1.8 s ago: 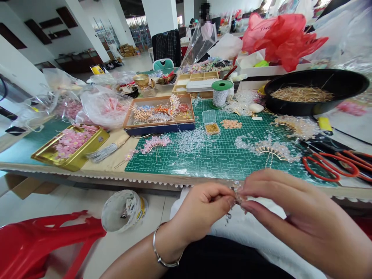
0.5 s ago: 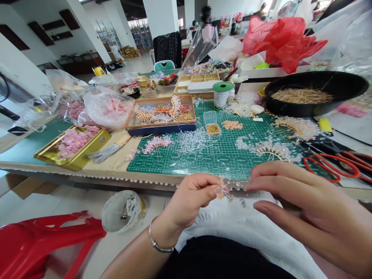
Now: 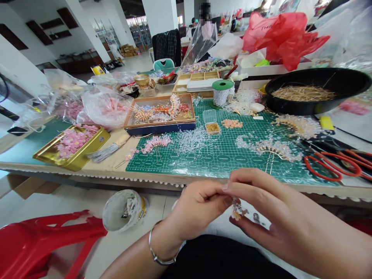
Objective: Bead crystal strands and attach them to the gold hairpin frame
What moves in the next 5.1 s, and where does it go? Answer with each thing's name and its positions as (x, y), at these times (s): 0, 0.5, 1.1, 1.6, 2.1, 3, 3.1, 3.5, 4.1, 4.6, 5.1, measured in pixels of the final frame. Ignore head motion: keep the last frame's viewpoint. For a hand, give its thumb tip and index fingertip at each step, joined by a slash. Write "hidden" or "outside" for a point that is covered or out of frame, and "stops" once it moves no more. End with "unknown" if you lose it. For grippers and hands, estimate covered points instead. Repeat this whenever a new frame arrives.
small crystal bead sprig on wire: (238, 210) (235, 206) (236, 197) (235, 199) (286, 200) outside outside outside (366, 215) (307, 240) (292, 231)
gold fan-shaped hairpin with peach and clear crystals: (273, 151) (273, 151) (273, 151) (273, 151) (273, 151) (283, 147) (284, 146) (289, 124) (250, 133) (240, 149) (227, 146)
left hand: (238, 198)/(238, 209) (225, 198)/(232, 209) (230, 203)/(232, 215) (236, 202)/(232, 213) (254, 223)/(256, 218) (288, 155)/(285, 158) (289, 153)/(284, 156) (307, 127)/(290, 136) (255, 144)/(254, 140) (282, 183)/(251, 171) (259, 175)/(237, 169)
right hand: (238, 210)/(221, 191) (227, 209)/(229, 203) (239, 195)/(236, 194) (244, 203)/(237, 205) (269, 226)/(239, 185) outside outside outside (358, 178)/(358, 191) (274, 190)/(278, 205) (270, 197)/(267, 205)

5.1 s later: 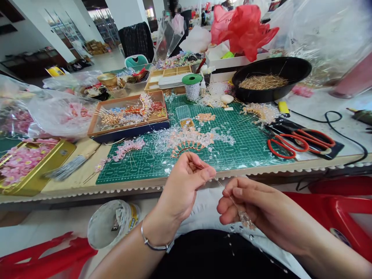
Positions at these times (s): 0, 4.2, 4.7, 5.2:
gold fan-shaped hairpin with peach and clear crystals: (191, 143) (225, 223) (229, 228) (223, 214)
left hand: (216, 169)/(198, 166) (202, 214)/(205, 208) (214, 226)/(210, 214) (211, 208)/(202, 212)

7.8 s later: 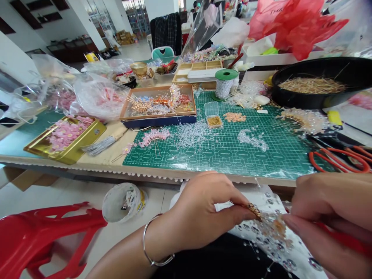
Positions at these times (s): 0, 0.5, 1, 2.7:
gold fan-shaped hairpin with peach and clear crystals: (267, 225) (270, 237) (267, 232) (269, 237)
left hand: (263, 217)/(255, 218) (266, 222)/(260, 226) (267, 227)/(266, 227) (271, 230)/(262, 234)

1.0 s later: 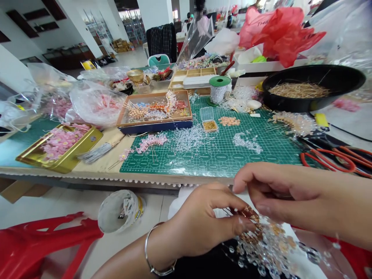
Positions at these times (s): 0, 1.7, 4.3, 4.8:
left hand: (261, 230)/(261, 229) (264, 232)/(257, 236) (245, 222)/(271, 231) (254, 213)/(260, 223)
right hand: (241, 205)/(235, 203) (266, 200)/(277, 221) unknown

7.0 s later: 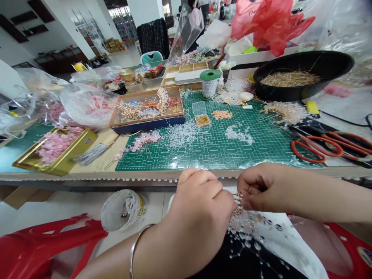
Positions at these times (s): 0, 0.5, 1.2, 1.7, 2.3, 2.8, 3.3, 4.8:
gold fan-shaped hairpin with peach and clear crystals: (243, 218) (241, 222) (239, 188) (238, 183) (206, 140) (201, 139) (206, 140) (214, 143)
left hand: (232, 203)/(224, 214) (221, 195)/(225, 202) (231, 184)/(234, 196) (228, 177)/(232, 190) (199, 146)/(206, 146) (195, 147)/(203, 143) (200, 150)/(207, 146) (203, 157)/(214, 152)
right hand: (245, 204)/(250, 206) (248, 210)/(255, 213) (236, 161)/(237, 169) (220, 151)/(226, 158) (203, 175)/(204, 167) (201, 161)/(199, 160) (207, 160)/(209, 170) (218, 184)/(210, 174)

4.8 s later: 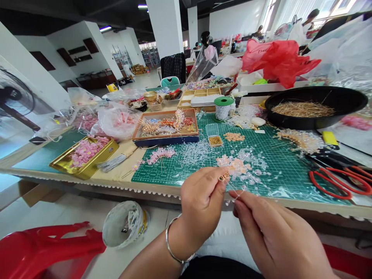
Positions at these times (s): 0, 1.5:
right hand: (238, 206)/(230, 196) (235, 220)/(235, 215)

